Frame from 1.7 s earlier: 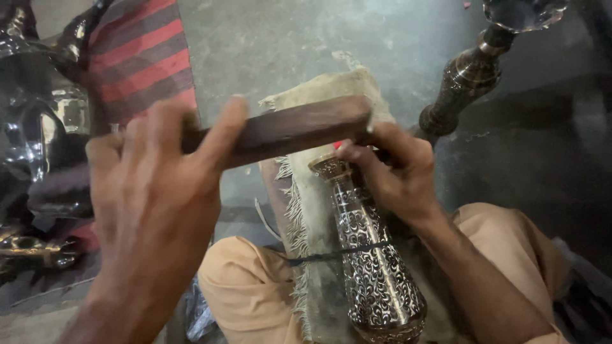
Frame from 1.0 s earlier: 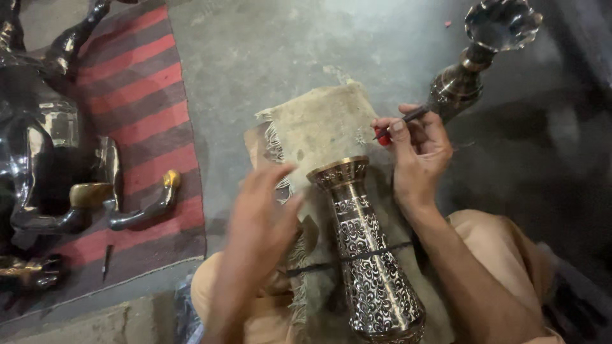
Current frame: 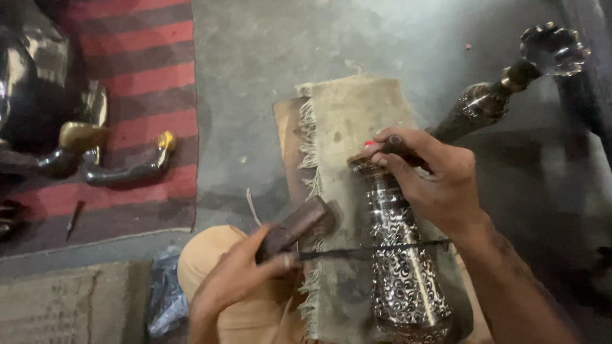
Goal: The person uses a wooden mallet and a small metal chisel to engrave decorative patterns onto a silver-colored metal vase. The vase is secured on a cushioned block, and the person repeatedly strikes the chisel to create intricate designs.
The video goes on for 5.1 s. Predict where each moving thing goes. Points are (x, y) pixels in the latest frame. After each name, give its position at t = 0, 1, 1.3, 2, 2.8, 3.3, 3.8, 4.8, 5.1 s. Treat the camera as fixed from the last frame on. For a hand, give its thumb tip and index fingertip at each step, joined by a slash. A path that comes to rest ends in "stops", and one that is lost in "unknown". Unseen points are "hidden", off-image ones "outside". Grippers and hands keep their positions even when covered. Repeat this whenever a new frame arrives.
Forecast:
dark wooden mallet: (279, 239) (263, 182) (285, 169) (277, 173) (268, 181) (295, 156) (292, 161) (292, 155) (277, 161)
small metal chisel: (384, 148) (394, 137) hidden hidden (407, 135) (394, 152) hidden hidden hidden
left hand: (284, 253)/(278, 216) (259, 193)/(267, 136) (272, 180)/(274, 128) (278, 170)/(282, 126) (294, 201)/(270, 158) (262, 176)/(284, 114) (259, 181)/(276, 111) (254, 165)/(275, 111) (252, 157)/(287, 112)
right hand: (381, 154)/(383, 132) (387, 143)/(389, 132) (385, 145)/(390, 131) (385, 148)/(387, 131) (393, 140)/(397, 131) (382, 153)/(393, 143) (387, 149)/(395, 138) (380, 154)/(384, 140) (381, 156)/(382, 141)

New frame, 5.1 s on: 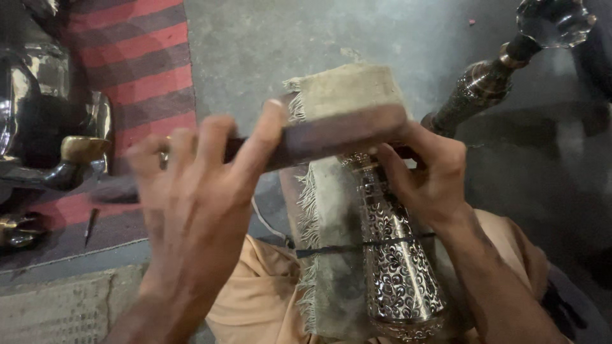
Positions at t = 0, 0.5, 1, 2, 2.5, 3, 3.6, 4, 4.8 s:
dark wooden mallet: (263, 151) (268, 153) (252, 144) (247, 142) (277, 128) (264, 136) (279, 128) (295, 114) (295, 118)
left hand: (245, 150)/(272, 103) (256, 194)/(254, 116) (249, 145)/(300, 85) (248, 136)/(287, 96) (246, 146)/(284, 81) (250, 132)/(294, 83) (249, 148)/(288, 75) (257, 118)/(303, 65) (261, 128)/(314, 62)
right hand: (377, 142)/(376, 127) (386, 135)/(390, 126) (374, 146)/(385, 139) (376, 145)/(381, 134) (374, 145)/(376, 134) (376, 143)/(379, 133) (382, 142)/(387, 137) (376, 148)/(380, 140) (375, 146)/(379, 133)

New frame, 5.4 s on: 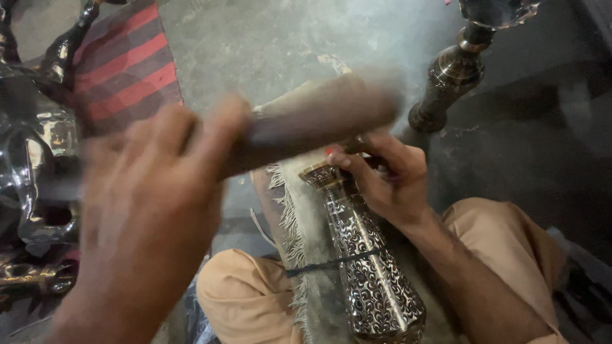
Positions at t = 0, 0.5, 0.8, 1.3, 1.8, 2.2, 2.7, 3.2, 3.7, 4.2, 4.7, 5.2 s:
dark wooden mallet: (239, 145) (218, 155) (305, 135) (306, 129) (265, 198) (251, 216) (246, 198) (247, 191) (243, 190) (230, 188) (218, 190) (235, 186)
small metal chisel: (350, 147) (389, 124) (411, 111) (424, 106) (345, 152) (358, 150) hidden hidden hidden hidden (345, 145) hidden
left hand: (205, 168)/(236, 113) (207, 159)/(244, 115) (300, 180)/(285, 137) (338, 150)/(320, 113) (301, 202)/(282, 188) (257, 244)/(233, 188) (231, 198)/(233, 153) (240, 207)/(213, 154) (230, 197)/(226, 152) (225, 188)/(227, 147) (213, 196)/(211, 145) (225, 214)/(207, 149)
right hand: (344, 153)/(342, 142) (349, 154)/(348, 147) (409, 111)/(414, 101) (413, 106)/(423, 87) (347, 162)/(343, 142) (350, 157)/(350, 134) (353, 158)/(352, 144) (348, 151)/(353, 140) (350, 153)/(350, 139) (350, 153)/(344, 137) (346, 154)/(345, 138) (348, 154)/(350, 141)

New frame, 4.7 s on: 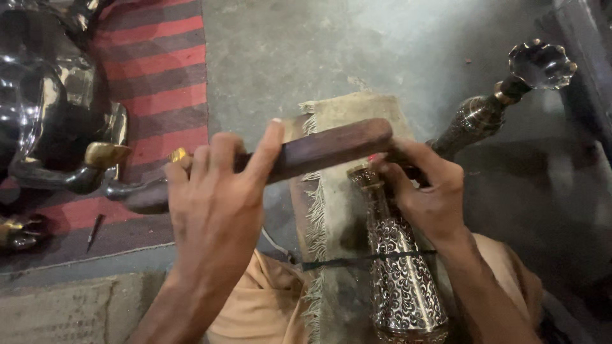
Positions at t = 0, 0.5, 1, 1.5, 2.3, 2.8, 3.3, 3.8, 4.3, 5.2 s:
dark wooden mallet: (268, 166) (290, 165) (266, 159) (294, 156) (285, 157) (283, 152) (285, 153) (290, 176) (288, 132) (323, 135)
left hand: (256, 172)/(280, 122) (268, 191)/(281, 123) (251, 166)/(294, 118) (272, 182)/(291, 104) (262, 168)/(302, 113) (268, 162)/(310, 110) (258, 173)/(292, 119) (294, 204)/(286, 165) (274, 135)/(340, 86) (284, 138)/(328, 95)

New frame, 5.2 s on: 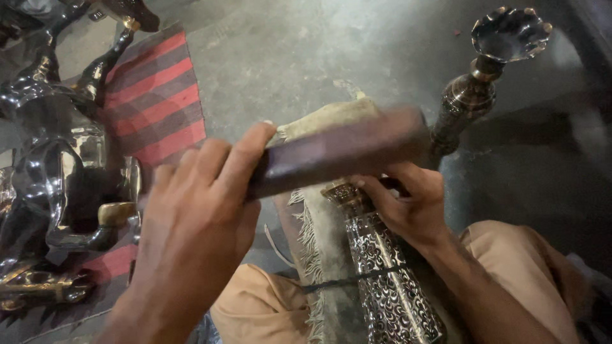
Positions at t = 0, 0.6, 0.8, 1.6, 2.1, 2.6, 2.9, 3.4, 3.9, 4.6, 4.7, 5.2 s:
dark wooden mallet: (273, 170) (264, 170) (251, 170) (245, 179) (263, 160) (228, 158) (272, 152) (257, 152) (271, 143) (250, 157) (257, 152) (349, 145)
small metal chisel: hidden hidden hidden (372, 161) (374, 170) (375, 163) (367, 168) (365, 168) (362, 168) (374, 159) (377, 157) (428, 131)
left hand: (237, 181)/(266, 132) (248, 191)/(268, 128) (241, 180)/(266, 125) (233, 215)/(234, 148) (239, 193)/(265, 114) (223, 169)/(260, 118) (243, 186)/(274, 101) (241, 169)/(274, 111) (233, 162)/(280, 116) (234, 173)/(276, 111) (240, 182)/(266, 122) (360, 165)/(344, 142)
right hand: (362, 178)/(366, 167) (360, 177)/(360, 160) (361, 175)/(358, 162) (365, 172)/(364, 158) (362, 177)/(367, 162) (361, 172)/(362, 160) (357, 175)/(361, 163) (356, 177)/(359, 165) (359, 177)/(355, 168) (358, 177)/(356, 166) (371, 163)/(370, 153) (421, 130)/(426, 121)

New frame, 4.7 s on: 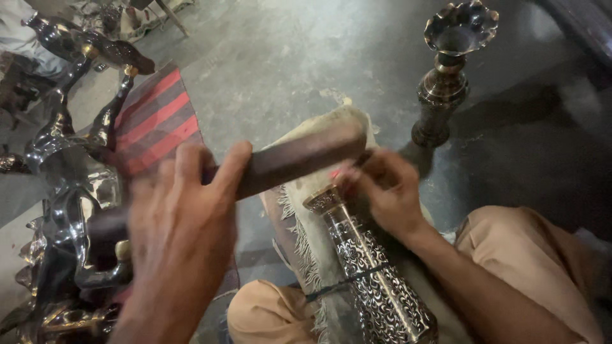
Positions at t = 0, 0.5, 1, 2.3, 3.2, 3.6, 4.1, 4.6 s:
dark wooden mallet: (239, 178) (329, 157) (272, 195) (246, 233) (246, 231) (246, 229) (250, 228) (252, 223)
small metal chisel: (357, 164) (403, 132) (339, 180) hidden hidden hidden hidden (352, 178)
left hand: (229, 207)/(243, 150) (342, 175)/(325, 155) (301, 198)/(281, 183) (241, 261)/(210, 207) (237, 240)/(227, 202) (234, 238)/(233, 201) (236, 250)/(226, 203) (244, 258)/(229, 204)
right hand: (352, 171)/(350, 161) (397, 132)/(400, 123) (340, 190)/(333, 171) (339, 185)/(339, 172) (345, 186)/(339, 172) (344, 187)/(332, 167) (350, 177)/(346, 161) (346, 185)/(344, 171)

